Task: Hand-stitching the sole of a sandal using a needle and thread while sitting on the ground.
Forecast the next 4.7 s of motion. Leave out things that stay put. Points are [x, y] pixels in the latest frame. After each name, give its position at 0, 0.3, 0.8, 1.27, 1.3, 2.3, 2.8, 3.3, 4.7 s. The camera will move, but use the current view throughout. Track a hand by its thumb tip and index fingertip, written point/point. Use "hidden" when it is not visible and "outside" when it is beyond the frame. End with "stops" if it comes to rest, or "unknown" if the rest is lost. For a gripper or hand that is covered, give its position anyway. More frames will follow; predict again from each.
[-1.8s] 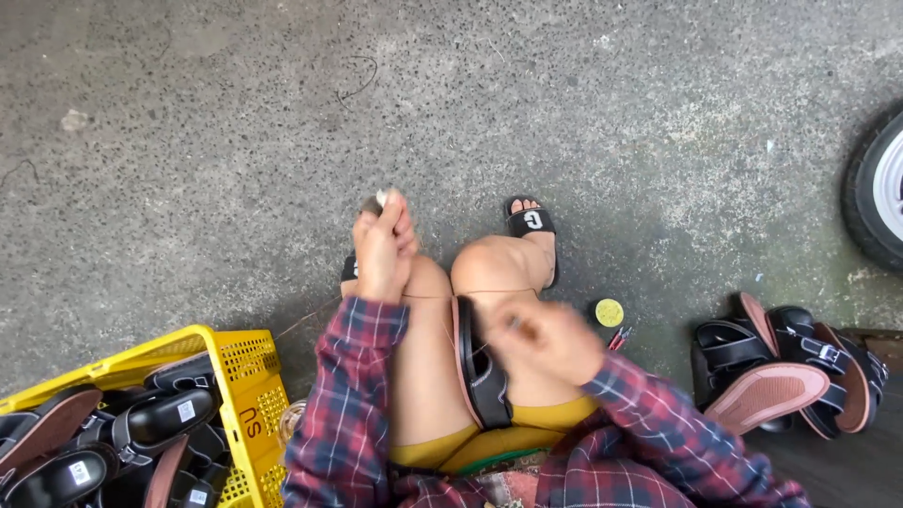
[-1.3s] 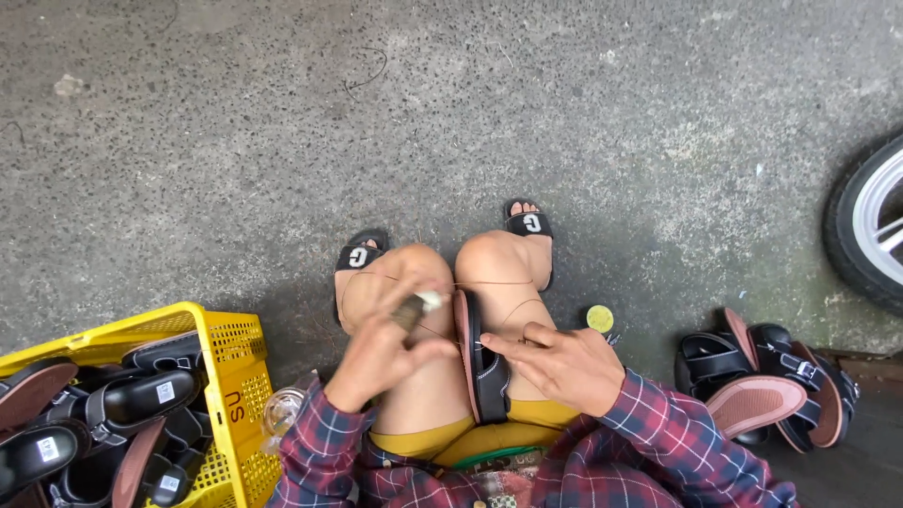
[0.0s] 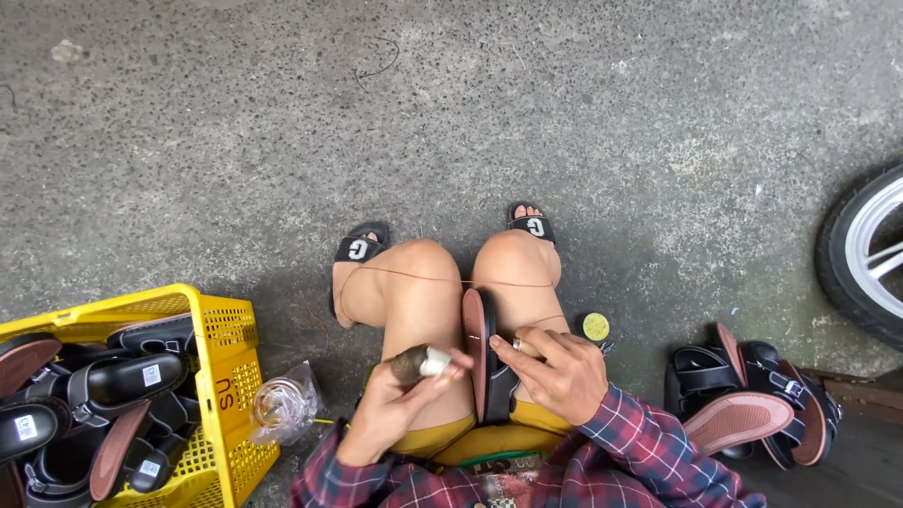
stitching awl: [514, 343] [514, 347] [521, 385] [515, 356] [512, 359] [514, 364] [515, 367] [528, 354] [510, 345]
brown thread: [480, 284] [484, 287] [502, 345] [517, 336] [517, 337] [492, 346] [476, 309] [448, 344] [466, 347]
left hand: [451, 381]/[460, 371] [464, 363]/[467, 331] [426, 311]/[420, 302] [472, 370]/[472, 358] [468, 373]/[469, 363] [431, 382]/[425, 380] [463, 199]/[471, 214] [427, 320]/[414, 280] [457, 366]/[460, 352]
right hand: [518, 361]/[496, 341] [519, 363]/[496, 343] [541, 394]/[520, 377] [529, 369]/[523, 353] [524, 372]/[520, 356] [567, 290]/[557, 262] [506, 382]/[507, 378] [532, 371]/[501, 345] [516, 363]/[492, 343]

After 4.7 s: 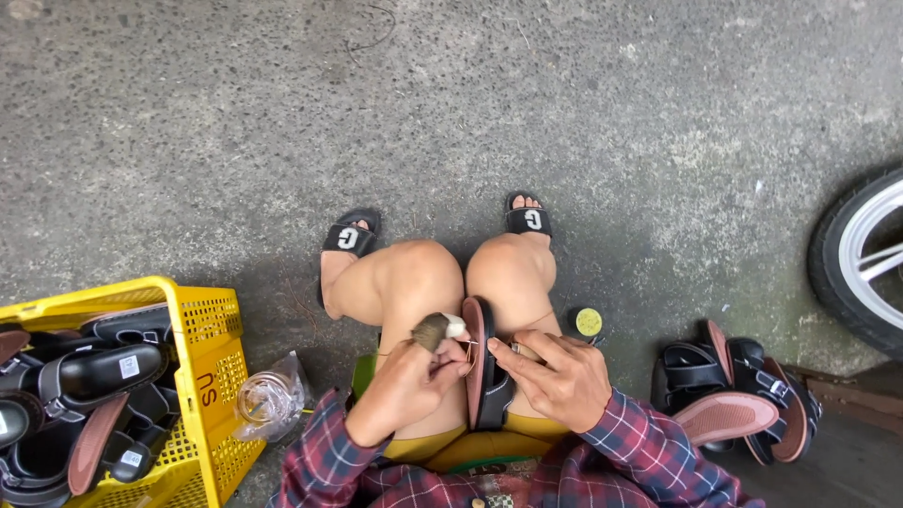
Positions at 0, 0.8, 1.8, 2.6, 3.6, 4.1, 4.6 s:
stitching awl: [512, 347] [554, 355] hidden [629, 252] [517, 337] [516, 337] hidden
brown thread: [467, 349] [528, 336] [579, 327] [521, 324] [546, 303] [535, 306] [505, 340]
left hand: [457, 368]/[461, 354] [485, 363]/[483, 351] [416, 367]/[419, 362] [401, 177]/[406, 213] [493, 378]/[470, 309] [455, 367]/[468, 354] [461, 354]/[464, 330]
right hand: [518, 365]/[495, 346] [554, 371]/[543, 352] [888, 215]/[878, 205] [602, 262]/[614, 257] [518, 356]/[495, 331] [518, 355]/[496, 335] [566, 340]/[532, 320]

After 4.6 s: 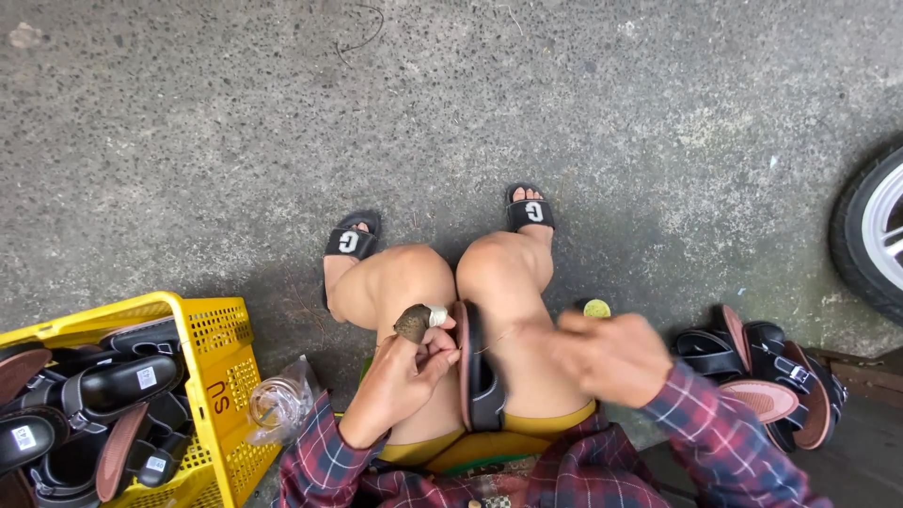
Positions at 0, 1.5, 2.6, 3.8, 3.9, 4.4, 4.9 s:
stitching awl: hidden [499, 342] [531, 344] [538, 346] [517, 361] [519, 338] [511, 330]
brown thread: [494, 340] [450, 351] [516, 328] [493, 338] [478, 351] [415, 324] [446, 334]
left hand: [451, 356]/[453, 331] [443, 366]/[436, 340] [470, 349]/[471, 341] [423, 300]/[439, 312] [436, 263]/[442, 293] [408, 264]/[384, 236] [470, 372]/[466, 304]
right hand: [557, 338]/[521, 319] [498, 358]/[474, 341] [532, 359]/[524, 339] [525, 358]/[519, 316] [501, 373]/[497, 356] [524, 351]/[487, 335] [515, 343]/[483, 341]

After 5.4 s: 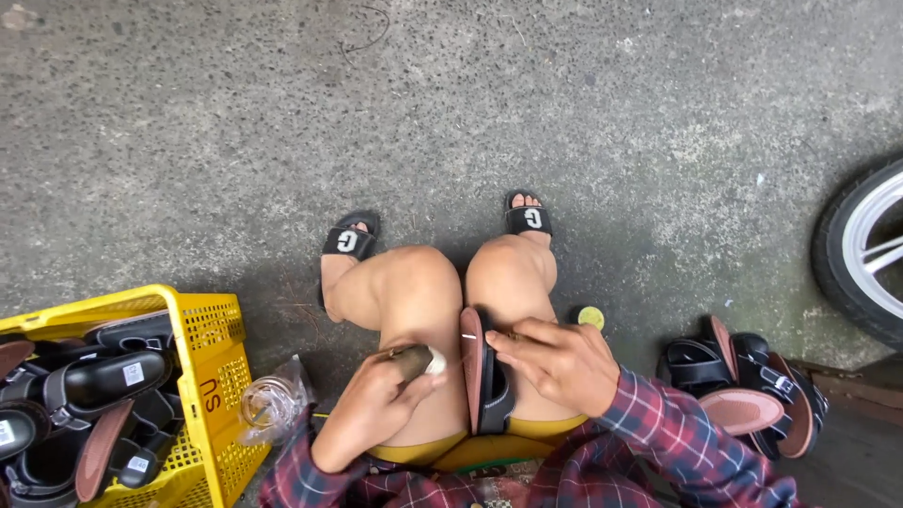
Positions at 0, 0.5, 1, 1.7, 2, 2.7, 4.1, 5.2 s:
black sandal with pink sole: [485, 373] [489, 375] [486, 374] [486, 374] [486, 374] [486, 374] [477, 332] [467, 347]
stitching awl: [508, 337] [516, 340] [517, 381] [537, 335] [522, 349] [532, 346] [626, 335] [512, 380]
brown thread: [457, 361] [469, 346] [512, 337] [530, 325] [530, 327] [502, 331] [547, 363] [476, 382]
left hand: [439, 378]/[437, 368] [459, 361]/[462, 334] [425, 310]/[417, 304] [489, 351]/[480, 331] [475, 357]/[475, 350] [471, 375]/[450, 381] [452, 364]/[445, 323] [431, 312]/[443, 320]
right hand: [510, 357]/[491, 341] [521, 355]/[496, 340] [537, 386]/[518, 373] [546, 352]/[541, 333] [531, 361]/[528, 345] [532, 359]/[522, 338] [603, 348]/[602, 324] [497, 402]/[493, 395]

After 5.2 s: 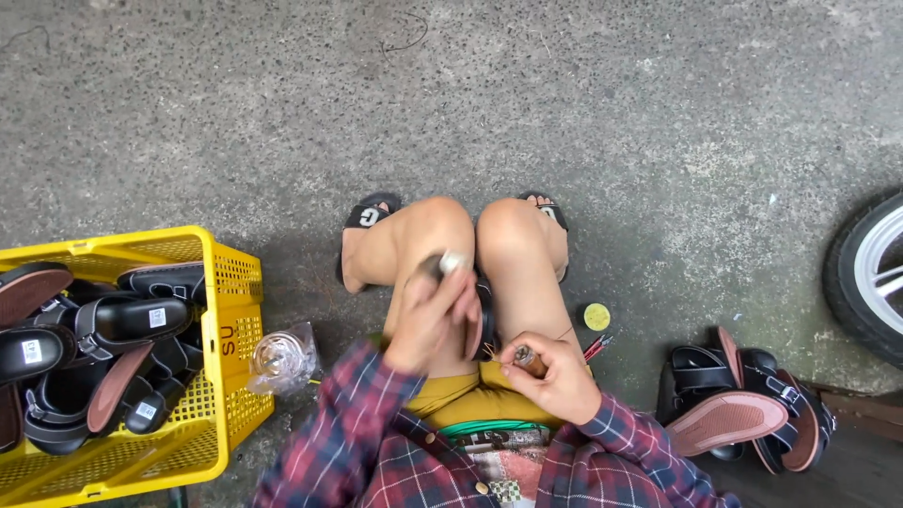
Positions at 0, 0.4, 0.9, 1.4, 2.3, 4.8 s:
stitching awl: [525, 356] [518, 336] [529, 341] [513, 334] [511, 337] [588, 322]
brown thread: [491, 350] [459, 291] [549, 321] [549, 321] [462, 337] [516, 334]
left hand: [459, 272]/[468, 281] [415, 174]/[418, 189] [476, 361]/[480, 279] [489, 359]/[482, 288] [450, 335]/[455, 326] [442, 318]/[450, 332]
right hand: [508, 376]/[506, 367] [516, 354]/[511, 326] [529, 354]/[501, 327] [517, 350]/[493, 323] [509, 347]/[490, 330] [585, 336]/[565, 300]

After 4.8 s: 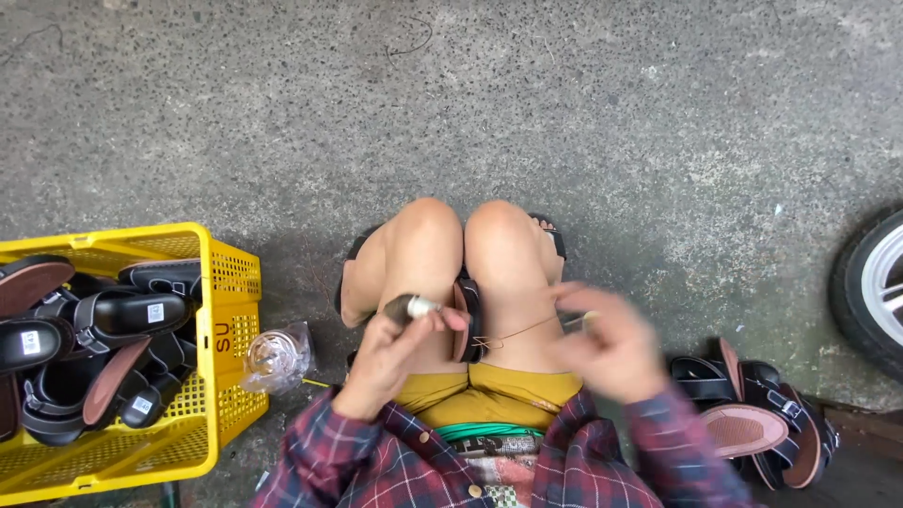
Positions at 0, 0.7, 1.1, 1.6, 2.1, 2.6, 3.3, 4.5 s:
black sandal with pink sole: [467, 319] [470, 320] [465, 321] [463, 321] [457, 325] [472, 325] [486, 315] [486, 315]
stitching awl: [583, 322] [514, 347] [513, 339] [505, 337] [505, 341] [574, 349] [507, 349] [516, 380]
brown thread: [511, 333] [424, 316] [529, 313] [529, 313] [457, 339] [519, 338] [516, 322] [487, 368]
left hand: [437, 315]/[444, 329] [381, 239]/[376, 242] [462, 362]/[464, 292] [468, 358]/[453, 311] [443, 346]/[453, 324] [443, 329]/[445, 320] [460, 370]/[460, 358] [445, 234]/[451, 243]
right hand: [579, 336]/[560, 299] [523, 360]/[495, 330] [515, 354]/[481, 326] [506, 351]/[487, 331] [505, 350]/[486, 332] [583, 367]/[558, 345] [519, 362]/[516, 346] [503, 390]/[504, 389]

